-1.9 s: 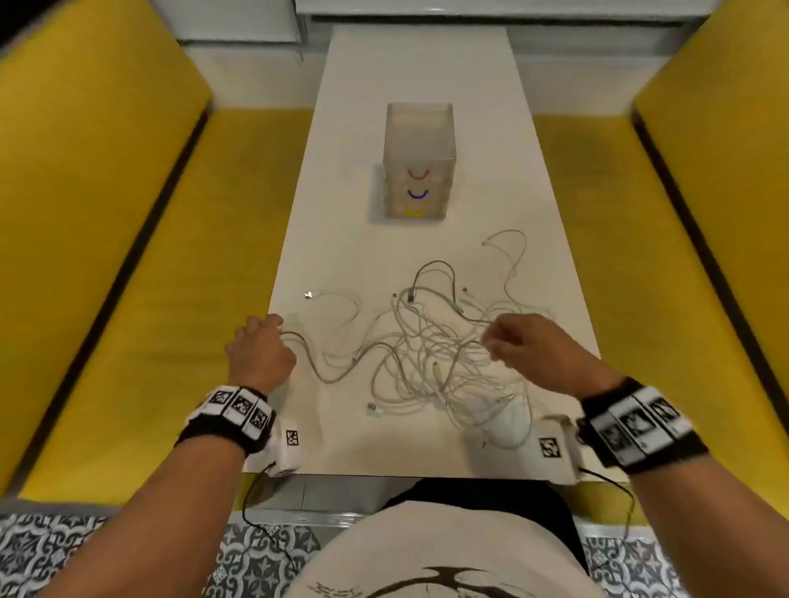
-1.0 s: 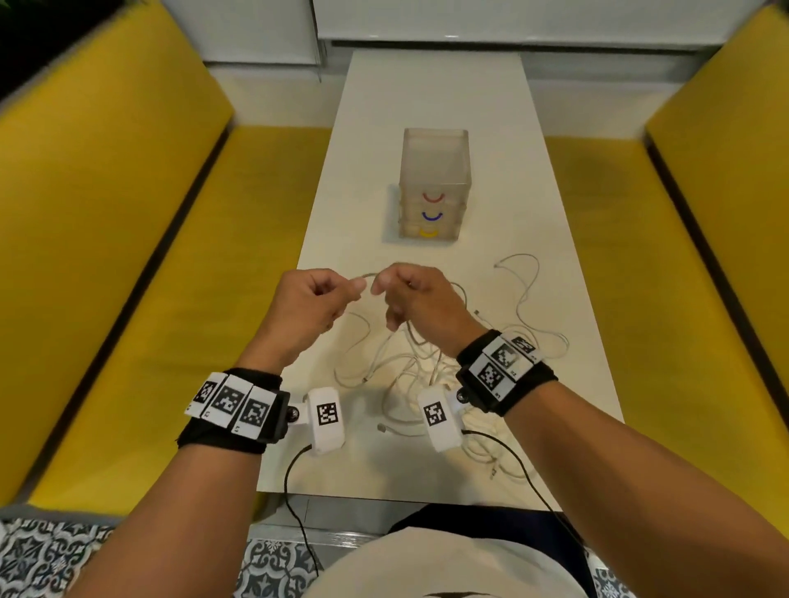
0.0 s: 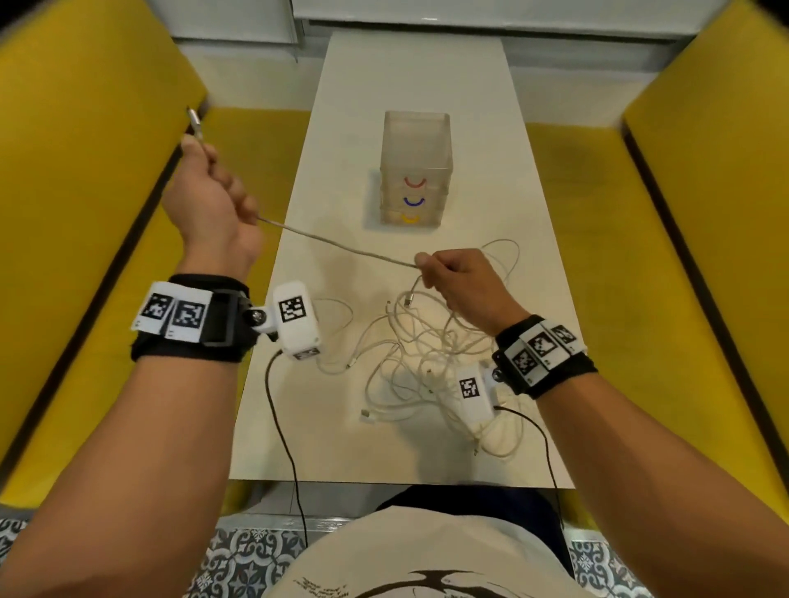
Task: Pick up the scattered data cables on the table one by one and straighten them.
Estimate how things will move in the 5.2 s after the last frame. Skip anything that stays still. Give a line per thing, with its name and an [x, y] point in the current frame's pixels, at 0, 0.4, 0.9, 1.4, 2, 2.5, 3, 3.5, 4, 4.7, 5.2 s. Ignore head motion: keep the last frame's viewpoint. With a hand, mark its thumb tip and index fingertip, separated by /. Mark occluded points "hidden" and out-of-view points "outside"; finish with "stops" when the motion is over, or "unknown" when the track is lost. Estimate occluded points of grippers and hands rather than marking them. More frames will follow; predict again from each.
grey braided data cable: [357, 252] [358, 249] [365, 182] [403, 178] [355, 174] [434, 113] [380, 263] [432, 254] [436, 247] [460, 237] [372, 238]
thin white USB cable: [345, 316] [345, 316] [345, 316] [345, 316] [345, 316] [345, 316] [347, 312] [348, 310] [340, 254] [373, 245] [381, 221]
left hand: [190, 142]/[218, 158] [93, 116]/[119, 135] [135, 104]/[171, 129] [382, 163]/[394, 166] [229, 88]/[249, 132] [280, 140]/[286, 140] [300, 209]/[311, 238] [271, 218]/[301, 244] [261, 244]/[294, 260] [318, 193]/[370, 224] [241, 118]/[283, 162]
right hand: [420, 253]/[430, 287] [435, 273]/[475, 300] [469, 236]/[462, 266] [428, 180]/[406, 188] [443, 249]/[440, 264] [539, 214]/[518, 222] [436, 265]/[425, 251] [338, 294]/[346, 291] [343, 264]/[351, 271] [357, 261]/[374, 253] [396, 251]/[416, 283]

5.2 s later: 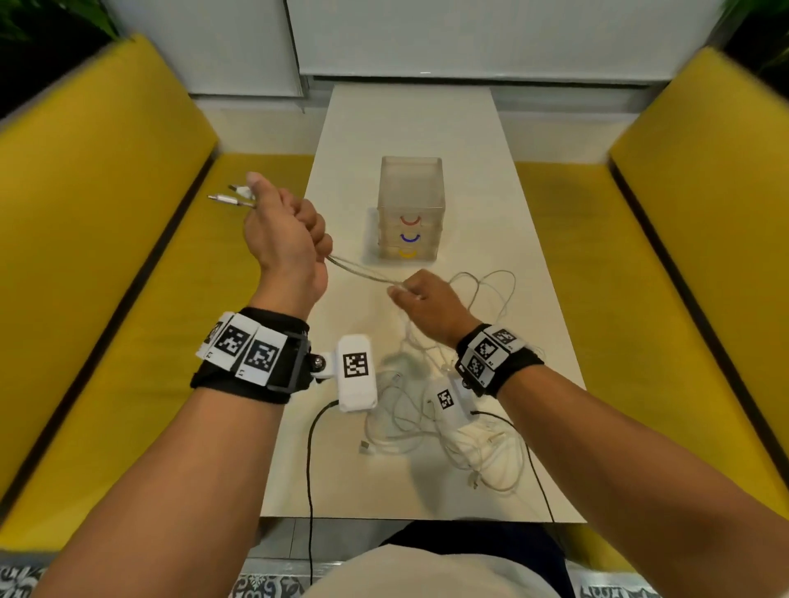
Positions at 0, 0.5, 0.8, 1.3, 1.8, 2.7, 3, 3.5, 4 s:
grey braided data cable: [367, 275] [384, 253] [417, 327] [392, 328] [409, 188] [418, 213] [386, 225] [420, 357] [421, 377]
thin white USB cable: [365, 268] [384, 291] [436, 279] [435, 298] [420, 231] [429, 232] [362, 301] [375, 303] [366, 313]
left hand: [249, 174]/[285, 211] [269, 173]/[269, 212] [430, 222]/[425, 232] [432, 257]/[426, 279] [347, 169]/[348, 203] [365, 223]/[358, 244] [318, 227]/[311, 238] [308, 231]/[304, 250] [283, 232]/[298, 263]
right hand: [391, 286]/[411, 316] [452, 245]/[454, 286] [430, 230]/[439, 264] [436, 251]/[437, 250] [470, 258]/[490, 274] [482, 259]/[477, 276] [498, 255]/[483, 270] [517, 250]/[506, 224] [459, 295]/[441, 270]

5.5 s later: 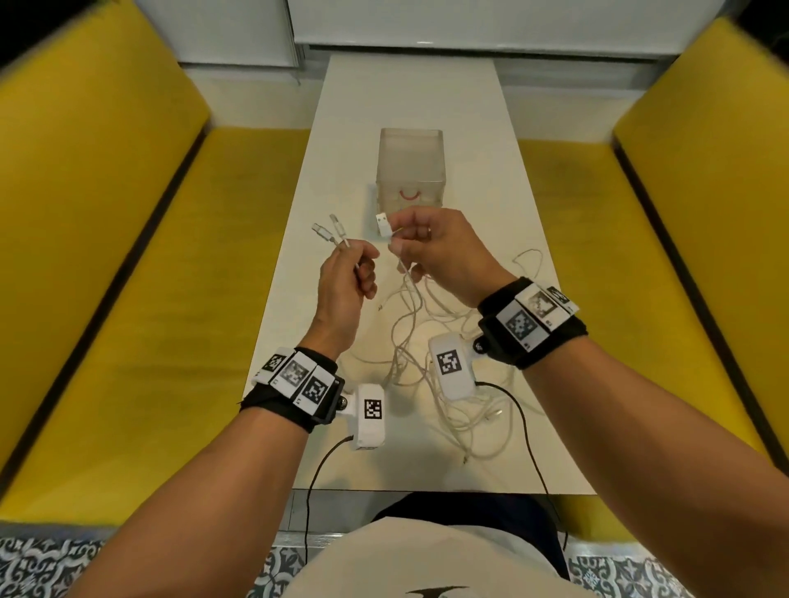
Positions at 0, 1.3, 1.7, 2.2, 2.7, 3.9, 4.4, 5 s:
grey braided data cable: [397, 327] [381, 263] [381, 254] [367, 247] [358, 253] [416, 332] stops
thin white USB cable: [364, 358] [381, 263] [382, 242] [356, 205] [347, 209] [363, 284] [373, 309] [368, 294]
white USB cable: [409, 284] [420, 309] [414, 262] [394, 245] [378, 247] [437, 312] [440, 325] [441, 322]
left hand: [358, 248]/[374, 258] [324, 168]/[337, 209] [299, 151]/[280, 175] [247, 110]/[231, 149] [229, 131]/[208, 167] [305, 231]/[293, 256] [326, 255]/[321, 276] [309, 240]/[305, 262]
right hand: [396, 244]/[389, 232] [373, 287]/[407, 292] [414, 282]/[443, 303] [402, 288]/[412, 297] [411, 282]/[438, 296] [432, 350]/[430, 353] [440, 377]/[443, 375] [430, 394]/[441, 392]

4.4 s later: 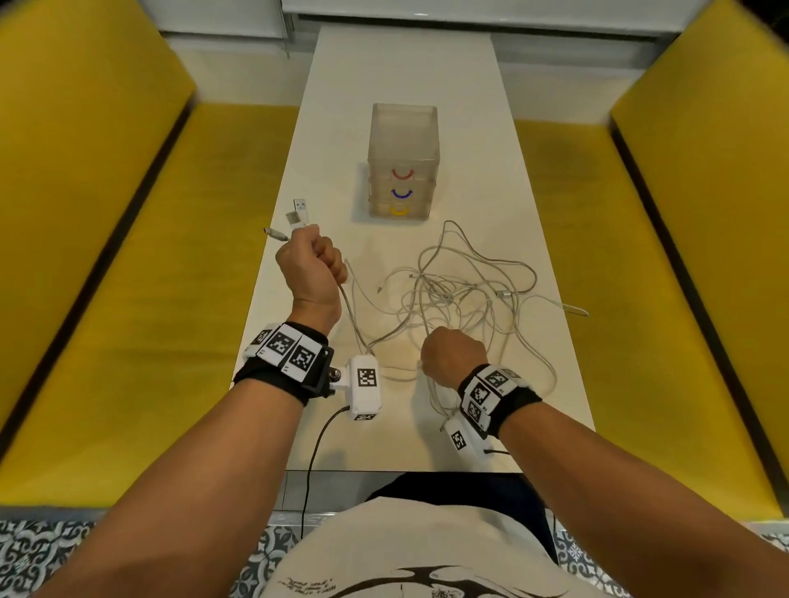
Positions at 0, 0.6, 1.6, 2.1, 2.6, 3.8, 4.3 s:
grey braided data cable: [407, 318] [408, 312] [374, 331] [375, 303] [373, 285] [346, 245] [339, 264]
white USB cable: [432, 306] [432, 304] [409, 299] [408, 317] [383, 257] [353, 250] [345, 262]
white cable with slim plug: [438, 376] [430, 373] [390, 254] [386, 266] [377, 247] [340, 237] [335, 223]
left hand: [315, 234]/[310, 256] [297, 218]/[293, 241] [368, 203]/[375, 233] [343, 169]/[364, 207] [229, 101]/[262, 140] [135, 49]/[128, 109] [166, 54]/[159, 115]
right hand: [432, 360]/[434, 358] [422, 377]/[433, 375] [381, 216]/[383, 223] [368, 275]/[378, 239] [416, 318]/[404, 301] [391, 319]/[406, 319] [399, 271]/[405, 291]

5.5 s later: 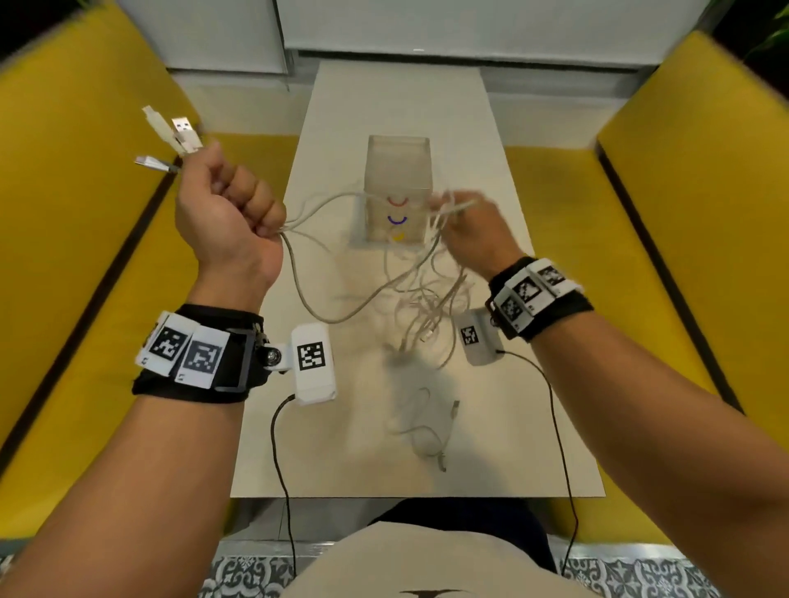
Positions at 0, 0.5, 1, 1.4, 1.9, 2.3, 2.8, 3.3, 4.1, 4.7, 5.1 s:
grey braided data cable: [364, 302] [365, 282] [398, 338] [399, 348] [406, 346] [406, 349] [388, 327] [373, 333] [384, 327] [385, 339] [393, 375]
white USB cable: [419, 290] [414, 316] [394, 326] [403, 343] [407, 339] [408, 337] [400, 340] [396, 352] [402, 341] [410, 322] [400, 340]
white cable with slim plug: [394, 203] [377, 275] [400, 350] [415, 371] [419, 368] [420, 362] hidden hidden hidden hidden hidden
white USB cable: [429, 429] [429, 429] [429, 429] [429, 429] [430, 420] [434, 426] [415, 316] [384, 322] [389, 320] [394, 336] [382, 362]
left hand: [226, 151]/[219, 194] [146, 134]/[143, 182] [289, 224]/[275, 249] [292, 257]/[277, 278] [290, 256]/[278, 278] [287, 255]/[283, 275] [335, 247]/[328, 267] [341, 230]/[374, 258] [321, 194]/[334, 250] [277, 198]/[298, 253] [305, 215]/[295, 264]
right hand: [432, 204]/[426, 226] [444, 318]/[462, 327] [437, 322]/[445, 296] [467, 386]/[477, 388] [455, 396]/[461, 404] [450, 410]/[460, 408] [398, 275]/[404, 285] [363, 260]/[371, 249] [346, 313]/[370, 334] [369, 390]/[375, 350] [440, 270]/[437, 268]

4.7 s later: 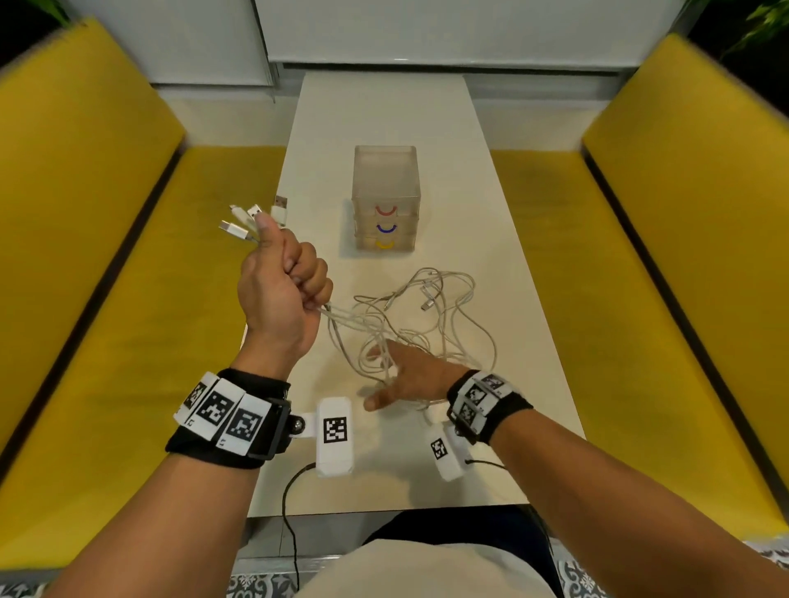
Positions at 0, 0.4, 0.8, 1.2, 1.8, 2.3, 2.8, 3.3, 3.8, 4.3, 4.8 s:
grey braided data cable: [376, 351] [385, 388] [388, 393] [382, 382] [400, 373] [414, 358] [398, 343] [403, 349] [407, 352] [407, 356] [373, 351]
white USB cable: [401, 333] [390, 352] [390, 355] [386, 344] [390, 347] [401, 345] [391, 350] [402, 361] [407, 365] [407, 356] [384, 340]
white USB cable: [382, 351] [373, 383] [376, 385] [371, 373] [373, 366] [375, 359] [359, 351] [358, 362] [350, 366] [353, 364] [339, 354]
left hand: [260, 215]/[283, 270] [290, 231]/[282, 280] [308, 258]/[299, 288] [302, 263]/[295, 292] [305, 249]/[298, 281] [284, 218]/[278, 256] [200, 200]/[192, 244] [182, 213]/[175, 253] [198, 220]/[190, 256] [229, 229]/[223, 265] [232, 226]/[225, 263]
right hand: [363, 403]/[367, 362] [430, 279]/[427, 277] [436, 310]/[421, 298] [438, 314]/[432, 307] [439, 236]/[433, 243] [482, 73]/[473, 82] [554, 100]/[548, 103] [534, 326]/[539, 331] [470, 408]/[498, 412] [487, 297]/[484, 295] [346, 316]/[333, 310]

